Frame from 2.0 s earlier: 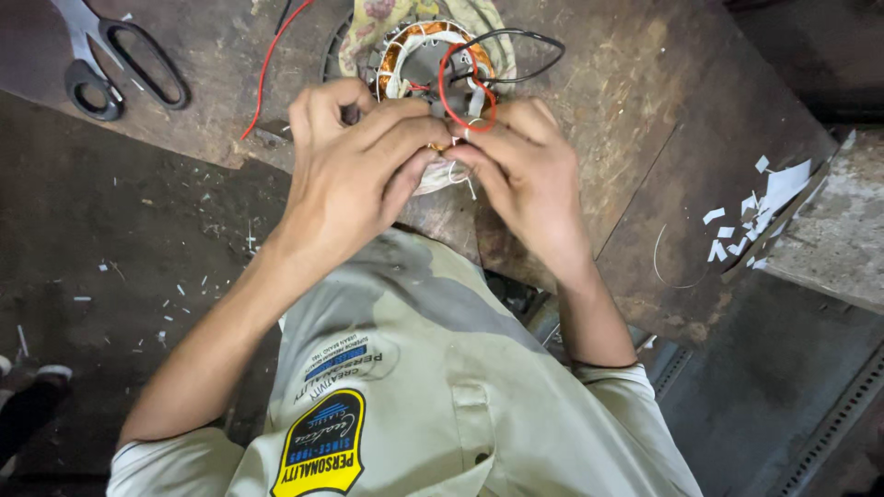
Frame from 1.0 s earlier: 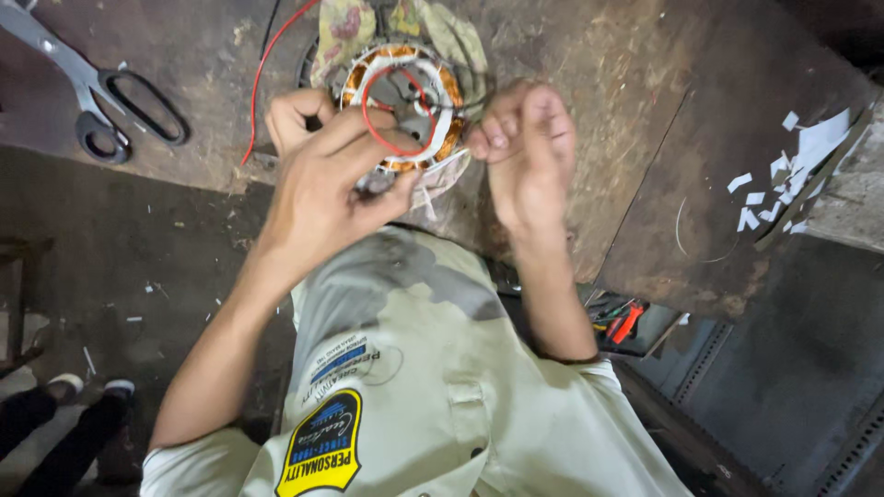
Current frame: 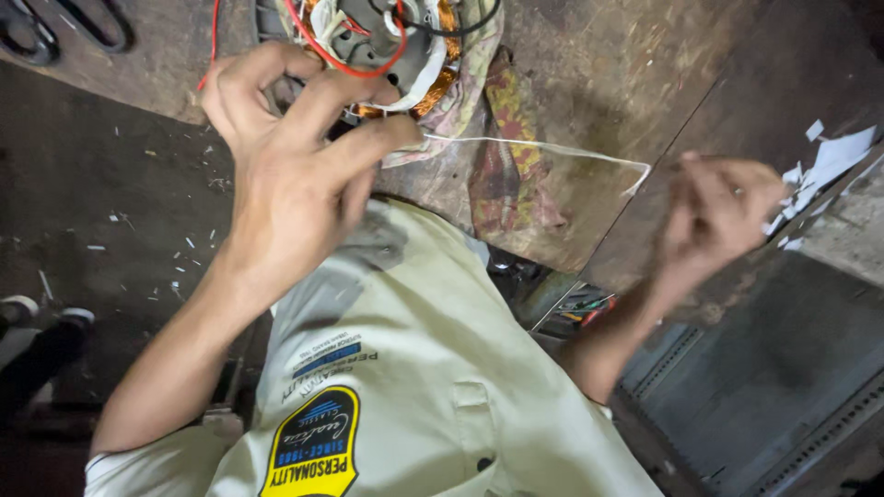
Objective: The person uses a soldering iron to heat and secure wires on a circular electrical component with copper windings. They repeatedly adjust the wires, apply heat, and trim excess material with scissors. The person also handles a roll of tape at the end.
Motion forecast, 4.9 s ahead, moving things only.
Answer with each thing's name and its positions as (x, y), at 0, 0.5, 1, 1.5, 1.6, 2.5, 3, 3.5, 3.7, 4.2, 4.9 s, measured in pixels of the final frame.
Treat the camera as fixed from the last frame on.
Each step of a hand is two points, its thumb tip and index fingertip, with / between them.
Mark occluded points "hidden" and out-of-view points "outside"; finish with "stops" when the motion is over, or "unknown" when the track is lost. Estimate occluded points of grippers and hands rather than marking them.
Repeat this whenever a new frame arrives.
copper-wound stator with red and black leads: (380, 48) (387, 57) (384, 40) (377, 17) (373, 13) outside (398, 17) (389, 45) (391, 44) (383, 35) (385, 34)
white lacing string with copper wire needle: (546, 146) (501, 181) (522, 148) (467, 130) (463, 128) (416, 143) (389, 151) (403, 138) (471, 33) (461, 62) (461, 59)
left hand: (370, 155)/(402, 144) (377, 168)/(418, 134) (385, 154)/(382, 115) (351, 125)/(355, 92) (347, 117)/(353, 81) (364, 70)/(322, 27) (393, 138)/(391, 68) (385, 127)/(376, 75) (374, 132)/(375, 79) (376, 124)/(372, 68) (380, 146)/(400, 104)
right hand: (675, 161)/(679, 158) (529, 107)/(540, 103) (545, 85)/(550, 80) (504, 161)/(528, 106) (504, 143)/(534, 91) (417, 85)/(422, 31) (485, 128)/(513, 99) (471, 129)/(482, 106) (475, 69)/(487, 56) (457, 103)/(470, 85) (445, 111)/(462, 97)

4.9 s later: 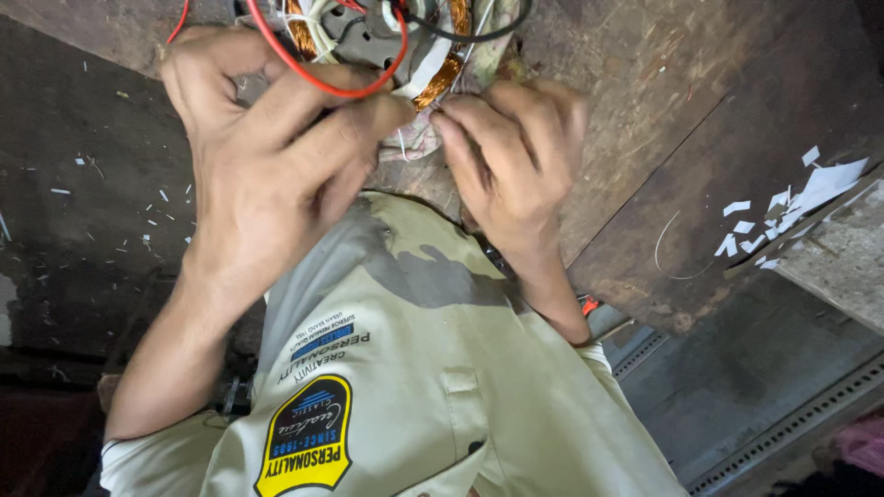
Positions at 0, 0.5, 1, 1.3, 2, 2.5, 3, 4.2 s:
copper-wound stator with red and black leads: (380, 39) (376, 37) (376, 40) (373, 42) (358, 27) (377, 38) (374, 53) (376, 40)
white lacing string with copper wire needle: (463, 69) (443, 142) (430, 127) (433, 136) (433, 121) (440, 99) (420, 117) (435, 86)
left hand: (366, 157)/(391, 119) (353, 133)/(361, 101) (357, 126)/(360, 88) (356, 131)/(359, 93) (367, 139)/(370, 105) (382, 137)/(366, 98) (374, 134)/(375, 94) (360, 135)/(359, 96)
right hand: (439, 121)/(460, 112) (502, 280)/(509, 266) (444, 175)/(473, 142) (441, 175)/(447, 170) (484, 144)/(477, 158) (408, 119)/(416, 82) (422, 132)/(434, 131) (416, 127)/(414, 67)

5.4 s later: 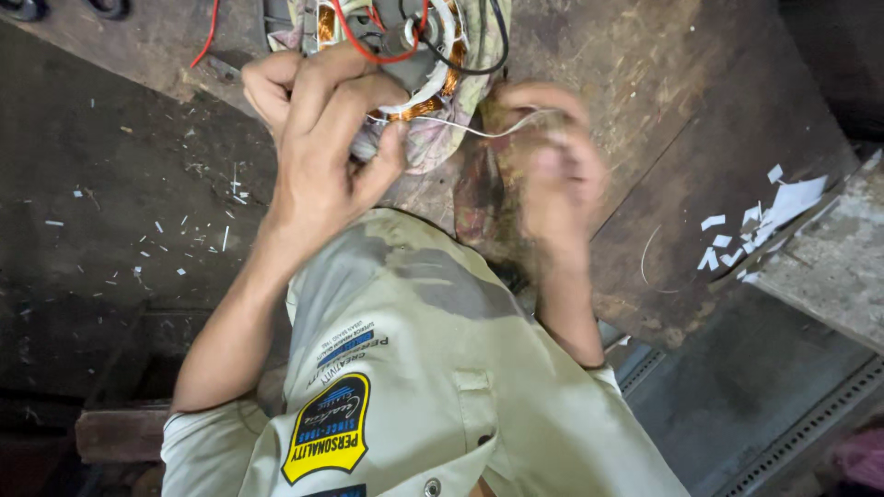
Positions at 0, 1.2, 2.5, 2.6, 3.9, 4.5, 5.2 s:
copper-wound stator with red and black leads: (389, 51) (399, 40) (392, 45) (389, 35) (384, 29) (381, 93) (314, 119)
white lacing string with copper wire needle: (483, 134) (482, 82) (507, 67) (503, 87) (392, 130) (432, 168) hidden
left hand: (402, 129)/(391, 100) (384, 109)/(364, 75) (382, 137)/(400, 77) (377, 141)/(401, 80) (366, 130)/(392, 76) (396, 174)/(400, 141) (338, 190)/(357, 173)
right hand: (538, 156)/(526, 150) (529, 180)/(530, 125) (507, 121)/(522, 72) (464, 135)/(485, 91) (406, 164)/(423, 156) (459, 178)/(472, 157) unknown

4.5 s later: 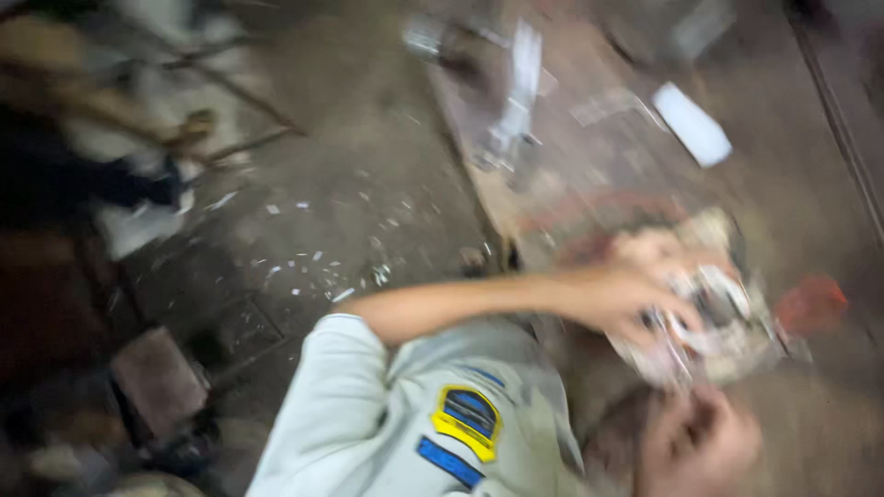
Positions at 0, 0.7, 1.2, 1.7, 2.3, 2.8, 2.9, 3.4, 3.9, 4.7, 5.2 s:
copper-wound stator with red and black leads: (704, 311) (683, 302) (654, 288) (718, 237) (732, 255) (734, 257) (733, 254) (732, 264) (739, 259) (730, 249) (712, 256)
white lacing string with copper wire needle: (677, 366) hidden hidden (692, 297) (724, 316) (747, 303) (742, 302) (763, 298) (736, 309) (721, 340) (821, 377)
left hand: (669, 355)/(699, 341) (635, 338)/(682, 342) (587, 328)/(639, 306) (666, 275)/(699, 263) (673, 297)/(693, 290) (679, 297)/(695, 290) (678, 292)/(696, 288) (684, 304)/(711, 286) (686, 288)/(709, 274) (689, 284)/(714, 267) (676, 296)/(706, 272)

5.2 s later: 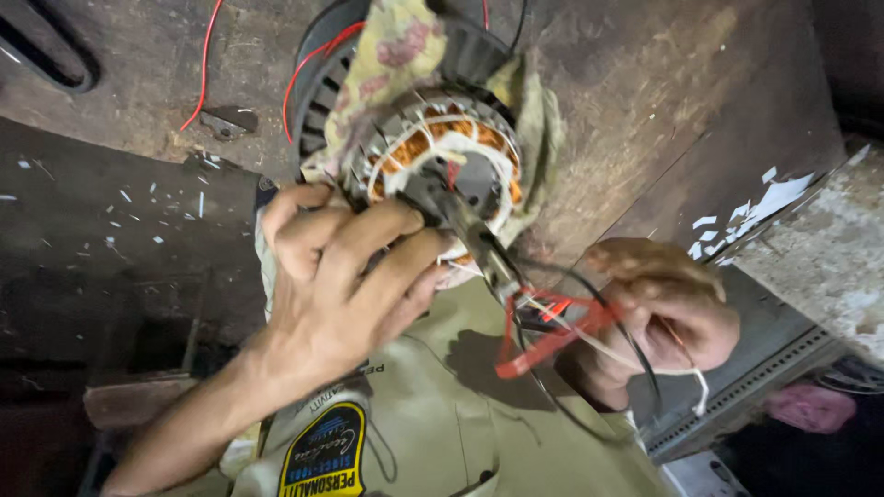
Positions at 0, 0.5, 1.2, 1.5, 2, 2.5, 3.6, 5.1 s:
copper-wound stator with red and black leads: (442, 173) (446, 169) (444, 178) (438, 175) (445, 161) (437, 171) (442, 200) (438, 200)
white lacing string with copper wire needle: (608, 352) (575, 294) (570, 302) (590, 312) (609, 318) (564, 289) (487, 317) (504, 354)
left hand: (428, 271)/(434, 245) (435, 260)/(438, 232) (433, 274)/(442, 227) (434, 271)/(426, 220) (433, 262)/(432, 215) (429, 271)/(441, 226) (408, 281)/(444, 277) (422, 265)/(459, 252)
right hand: (619, 303)/(638, 274) (529, 240)/(546, 223) (540, 263)/(533, 235) (525, 284)/(554, 219) (535, 245)/(554, 226) (520, 248)/(529, 220) (493, 306)/(508, 281) (503, 383)/(473, 333)

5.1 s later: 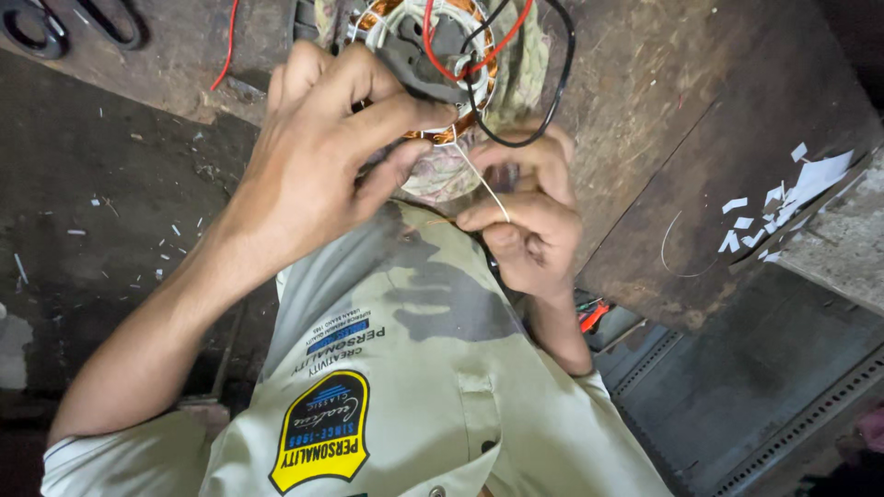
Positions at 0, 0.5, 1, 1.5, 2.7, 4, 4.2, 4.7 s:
copper-wound stator with red and black leads: (421, 66) (432, 60) (422, 73) (423, 73) (436, 81) (429, 69) (430, 59) (435, 53)
white lacing string with copper wire needle: (483, 182) (475, 134) (475, 126) (474, 155) (506, 106) (530, 201) (515, 203) (482, 141)
left hand: (413, 151)/(443, 116) (416, 149)/(450, 116) (436, 153)/(439, 123) (422, 161)/(435, 132) (421, 171)/(430, 140) (428, 163)/(427, 126) (435, 161)/(428, 113) (430, 148)/(426, 95)
right hand: (488, 229)/(465, 214) (556, 114)/(533, 116) (550, 81)/(525, 66) (494, 158)/(488, 151) (458, 153)/(475, 106) (608, 145)/(624, 140) (537, 131)/(554, 117) (509, 114)/(495, 51)

